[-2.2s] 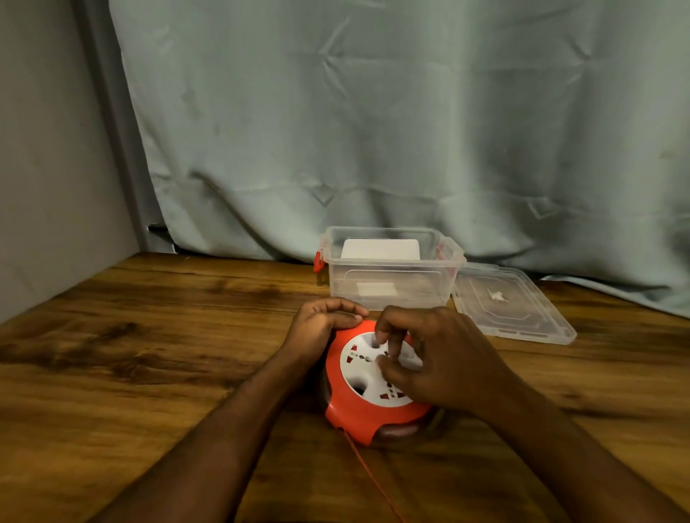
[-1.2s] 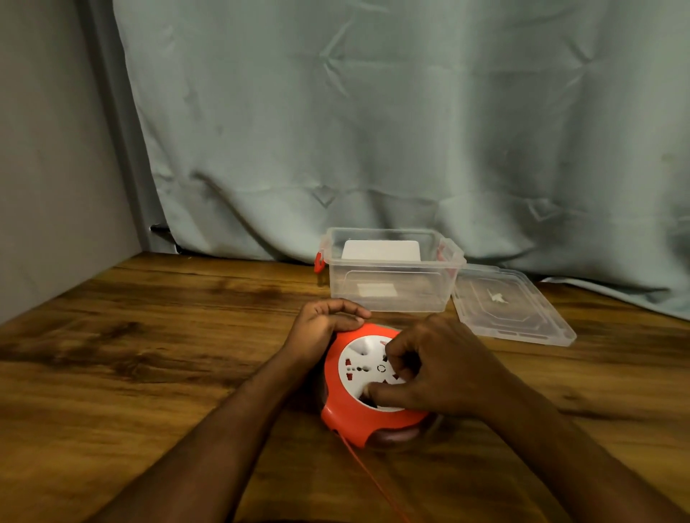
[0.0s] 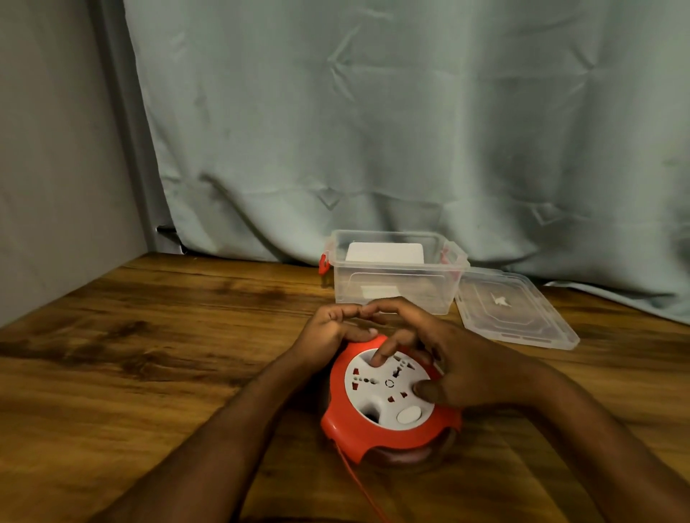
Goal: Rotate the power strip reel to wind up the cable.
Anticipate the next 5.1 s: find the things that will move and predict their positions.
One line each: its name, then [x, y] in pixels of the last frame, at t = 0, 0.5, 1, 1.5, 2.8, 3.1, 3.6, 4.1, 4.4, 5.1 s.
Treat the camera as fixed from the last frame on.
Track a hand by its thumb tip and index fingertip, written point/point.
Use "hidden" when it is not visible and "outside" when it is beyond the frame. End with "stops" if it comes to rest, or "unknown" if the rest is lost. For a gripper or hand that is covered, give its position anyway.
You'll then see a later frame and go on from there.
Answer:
left hand: [372, 339]/[386, 322] [372, 340]/[386, 323] [367, 336]/[380, 317] [378, 325]/[386, 324] [379, 326]/[384, 315] [379, 327]/[383, 315] [376, 328]/[382, 320] [373, 330]/[382, 321] [379, 332]/[385, 323] [380, 333]/[385, 322]
right hand: [416, 382]/[368, 303] [410, 398]/[376, 293] [391, 412]/[377, 316] [385, 411]/[391, 327] [403, 401]/[396, 317] [393, 408]/[406, 354] [366, 393]/[412, 383] [415, 388]/[371, 325] [412, 396]/[377, 314] [380, 410]/[411, 376]

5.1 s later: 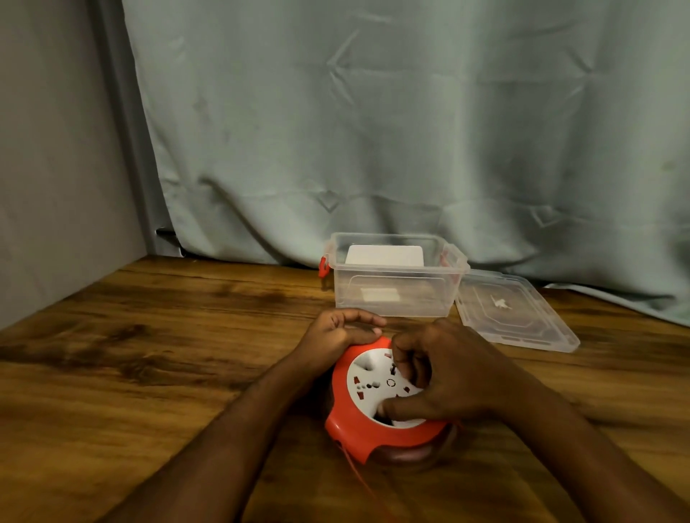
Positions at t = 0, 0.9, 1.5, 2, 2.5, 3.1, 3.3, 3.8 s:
right hand: [380, 414]/[410, 380] [368, 379]/[406, 384] [409, 407]/[397, 346] [371, 409]/[419, 386] [406, 379]/[383, 352] [410, 409]/[384, 317] [395, 416]/[388, 337] [366, 400]/[418, 394]

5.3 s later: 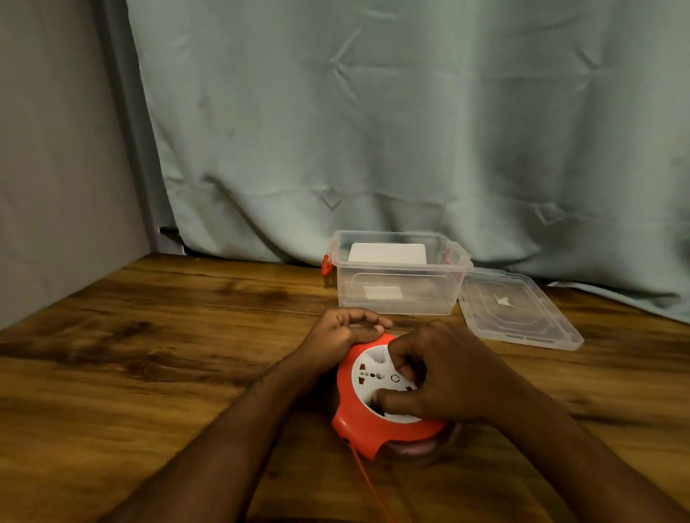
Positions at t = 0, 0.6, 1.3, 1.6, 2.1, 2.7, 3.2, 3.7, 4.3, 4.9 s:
right hand: [374, 402]/[420, 383] [417, 385]/[377, 320] [407, 407]/[370, 307] [398, 415]/[378, 332] [372, 411]/[390, 360] [360, 386]/[367, 357] [411, 394]/[375, 326] [408, 397]/[374, 340] [405, 408]/[376, 329] [404, 406]/[375, 336]

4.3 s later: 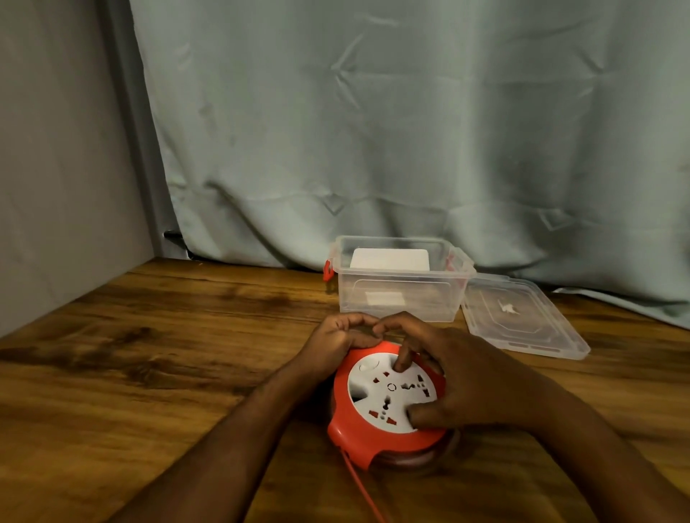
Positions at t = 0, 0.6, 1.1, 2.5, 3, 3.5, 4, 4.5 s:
right hand: [404, 419]/[376, 338] [404, 417]/[375, 345] [403, 418]/[388, 351] [367, 402]/[419, 398] [413, 405]/[373, 354] [395, 423]/[394, 369] [399, 387]/[377, 363] [408, 415]/[385, 351]

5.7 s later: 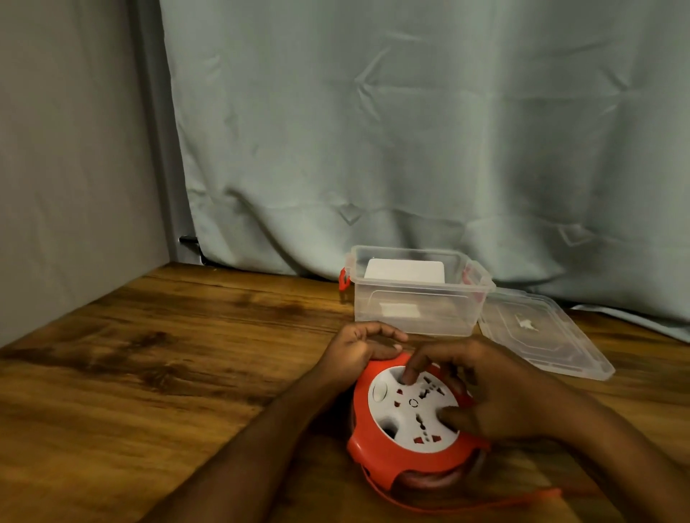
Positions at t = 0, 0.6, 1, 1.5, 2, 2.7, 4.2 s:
orange and white extension cord reel: [413, 415] [412, 417] [410, 406] [409, 396] [414, 411] [415, 419] [413, 402]
left hand: [398, 353]/[404, 341] [399, 353]/[402, 334] [393, 346]/[395, 334] [385, 343]/[388, 336] [395, 352]/[403, 343] [395, 360]/[407, 346] [400, 353]/[406, 352]
right hand: [439, 413]/[406, 376] [430, 433]/[416, 357] [419, 432]/[433, 367] [394, 408]/[442, 397] [437, 416]/[402, 345] [441, 432]/[402, 361] [381, 403]/[437, 404]

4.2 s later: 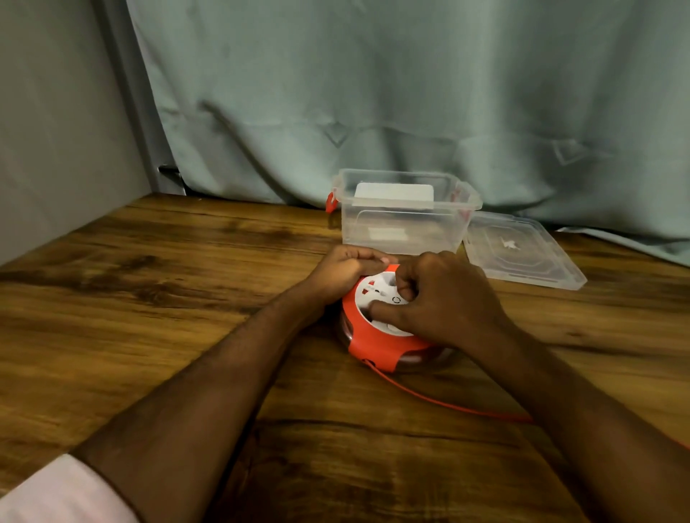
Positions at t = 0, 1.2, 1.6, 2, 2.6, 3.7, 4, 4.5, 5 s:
orange and white extension cord reel: [395, 307] [394, 308] [398, 311] [398, 315] [395, 311] [395, 322] [396, 316] [397, 317] [396, 321]
right hand: [364, 306]/[416, 305] [367, 312]/[413, 297] [407, 305]/[393, 274] [416, 327]/[408, 254] [372, 313]/[427, 312] [406, 341]/[408, 271] [383, 331]/[417, 296] [420, 317]/[385, 272] [403, 340]/[403, 262]

